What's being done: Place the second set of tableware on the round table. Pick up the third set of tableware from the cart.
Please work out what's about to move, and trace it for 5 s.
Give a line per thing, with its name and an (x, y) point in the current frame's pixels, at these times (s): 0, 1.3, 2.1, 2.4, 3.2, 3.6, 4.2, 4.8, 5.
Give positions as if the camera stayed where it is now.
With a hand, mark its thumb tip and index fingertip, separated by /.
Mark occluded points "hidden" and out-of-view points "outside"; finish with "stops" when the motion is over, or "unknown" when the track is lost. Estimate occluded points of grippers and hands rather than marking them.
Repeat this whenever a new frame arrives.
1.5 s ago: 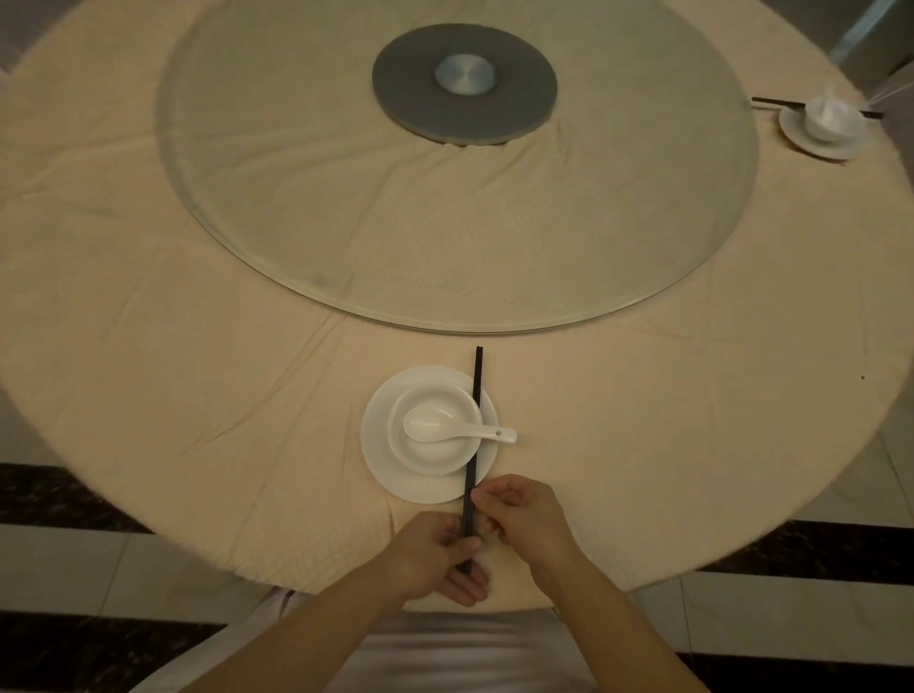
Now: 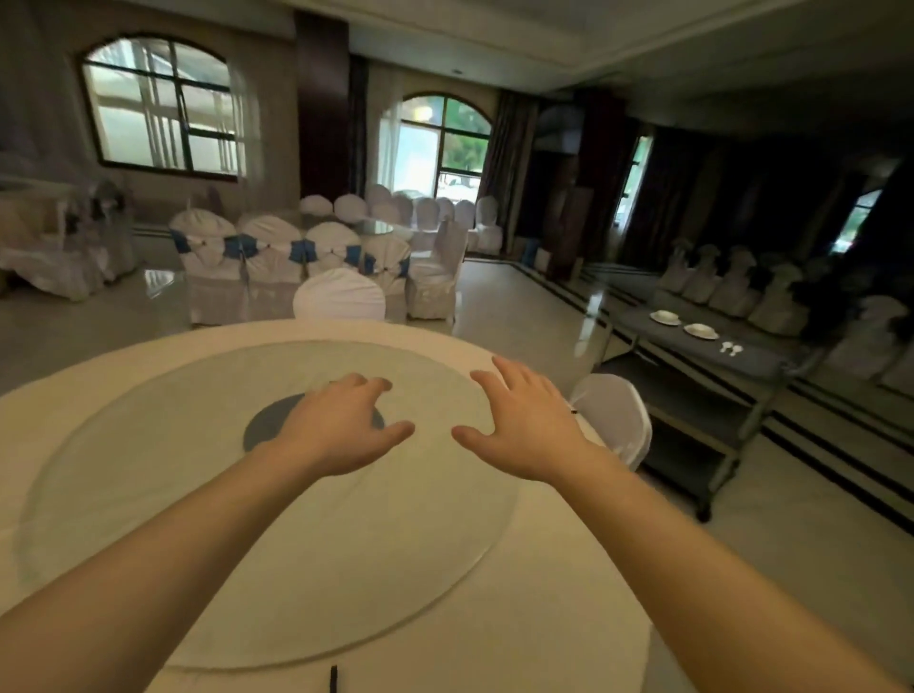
white plate with bowl: (700, 330) (700, 330) (700, 330) (700, 330) (700, 330) (700, 330) (701, 333) (718, 328) (727, 330)
left hand: (414, 420)/(389, 382) (812, 319)/(788, 288) (767, 295)/(751, 282) (752, 291)/(737, 282) (707, 301)/(699, 299) (697, 316)/(689, 318) (694, 323)/(686, 329) (711, 318)/(708, 324) (724, 317)/(720, 326)
right hand: (455, 424)/(473, 366) (853, 324)/(881, 295) (787, 301)/(797, 291) (769, 297)/(777, 291) (732, 307)/(740, 311) (724, 325)/(727, 330) (719, 337)/(716, 339) (735, 335)/(734, 335) (745, 338)/(744, 339)

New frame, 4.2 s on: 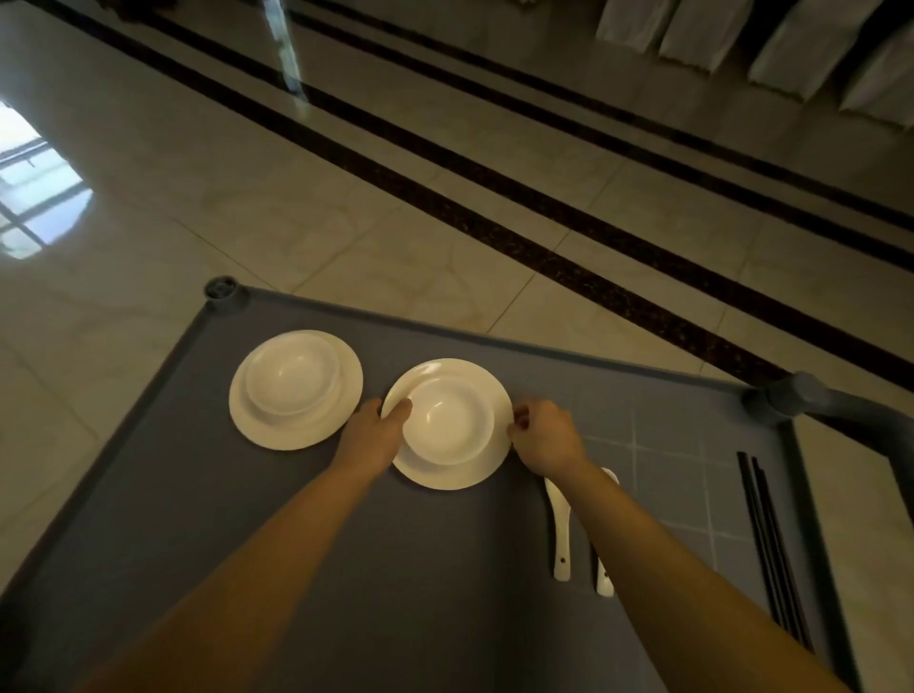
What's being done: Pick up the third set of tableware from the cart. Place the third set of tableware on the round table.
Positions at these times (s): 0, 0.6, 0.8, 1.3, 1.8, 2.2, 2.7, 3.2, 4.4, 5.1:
white plate with bowl: (447, 423) (507, 454) (554, 491) (667, 559) (676, 526) (662, 515) (598, 486) (494, 455) (459, 391) (125, 215)
black chopsticks pair: (760, 543) (760, 543) (760, 543) (760, 543) (777, 575) (768, 569) (754, 578) (680, 508) (625, 353) (344, 89)
white ceramic spoon: (606, 543) (606, 543) (606, 543) (606, 543) (606, 543) (606, 543) (606, 543) (606, 543) (590, 381) (272, 131)
left hand: (405, 400)/(388, 404) (464, 398)/(461, 410) (523, 424)/(512, 436) (646, 478)/(626, 473) (646, 450)/(630, 449) (632, 440)/(620, 441) (561, 417)/(553, 424) (452, 398)/(445, 400) (386, 336)/(395, 336) outside
right hand: (514, 425)/(506, 424) (587, 478)/(579, 468) (642, 532)/(631, 513) (766, 629)/(757, 604) (779, 628)/(792, 617) (781, 613)/(793, 615) (744, 584)/(740, 601) (641, 537)/(649, 555) (569, 391)/(561, 409) (232, 155)/(268, 169)

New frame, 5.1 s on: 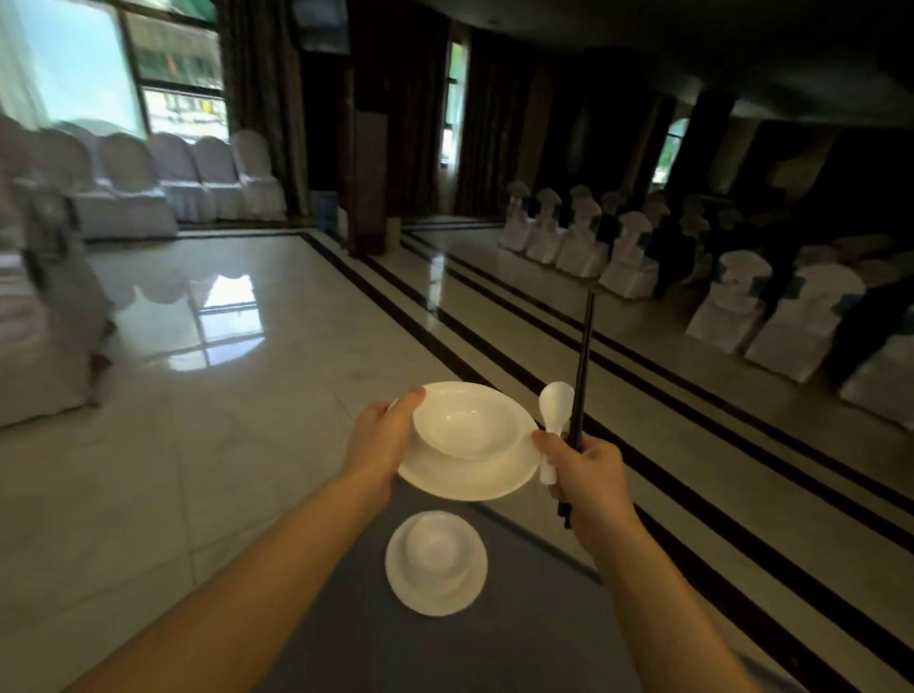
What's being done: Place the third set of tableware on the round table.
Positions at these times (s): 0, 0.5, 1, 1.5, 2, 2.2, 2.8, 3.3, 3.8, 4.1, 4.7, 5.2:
white plate with bowl: (467, 437) (259, 398) outside hidden hidden hidden hidden hidden hidden hidden hidden hidden
black chopsticks pair: (578, 407) (382, 337) outside hidden hidden hidden hidden hidden hidden hidden hidden hidden
white ceramic spoon: (553, 424) (348, 365) outside hidden hidden hidden hidden hidden hidden hidden hidden hidden
left hand: (418, 391)/(408, 398) (155, 358)/(163, 376) outside unknown
right hand: (532, 429)/(539, 436) (339, 377)/(349, 393) outside unknown

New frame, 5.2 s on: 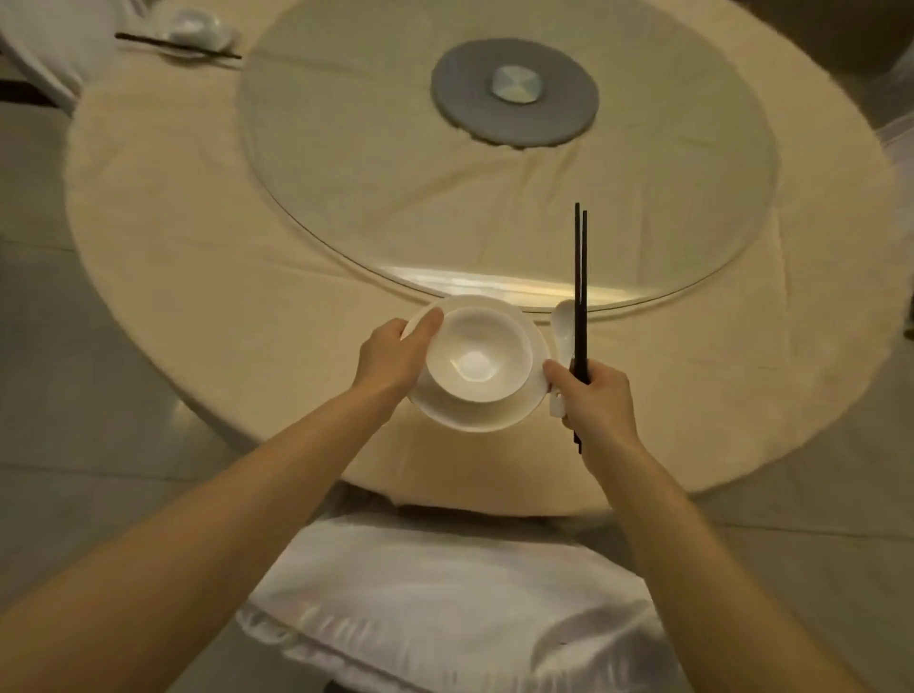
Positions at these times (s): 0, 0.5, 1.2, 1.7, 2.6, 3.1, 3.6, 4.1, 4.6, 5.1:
black chopsticks pair: (580, 329) (553, 335) (593, 315) (554, 328) (543, 347) (564, 352) (606, 376) (589, 393) (541, 403) (517, 406)
white ceramic spoon: (561, 350) (542, 363) (587, 340) (513, 367) (495, 375) stops
left hand: (434, 308)/(426, 340) (442, 336)/(430, 368) (432, 349)/(428, 361) (429, 356)/(433, 358) (430, 362)/(442, 372) (398, 335)/(406, 353) (571, 437)/(571, 451) (559, 464)/(566, 475) (524, 477)/(524, 494) (508, 483)/(512, 497)
right hand: (549, 361)/(552, 384) (535, 373)/(539, 392) (583, 356)/(569, 381) (533, 363)/(534, 377) (511, 373)/(517, 386) (549, 348)/(533, 383) (590, 391)/(566, 400) (572, 412)/(556, 429) (525, 429)/(525, 431) (507, 433)/(511, 435)

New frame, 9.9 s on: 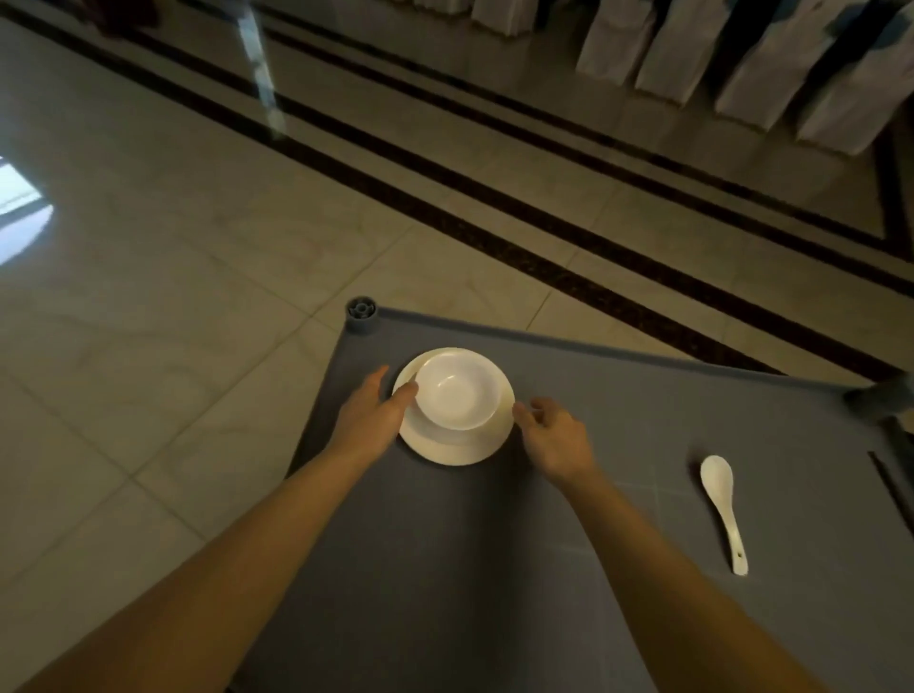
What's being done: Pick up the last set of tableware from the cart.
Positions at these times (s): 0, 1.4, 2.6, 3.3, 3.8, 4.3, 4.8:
white plate with bowl: (454, 404) (702, 470) (876, 506) (827, 486) (743, 475) (638, 468) (617, 476)
black chopsticks pair: (895, 496) (895, 496) outside (900, 566) (880, 547) (780, 488) (722, 482)
left hand: (413, 380)/(384, 361) (665, 395)/(646, 403) (847, 439)/(830, 443) (794, 423)/(784, 427) (708, 420)/(699, 424) (607, 422)/(595, 420) (583, 434)/(566, 431)
right hand: (518, 403)/(531, 407) (791, 530)/(792, 504) outside (908, 562)/(913, 583) (873, 551)/(869, 548) (784, 506)/(773, 527) (710, 521)/(728, 522)

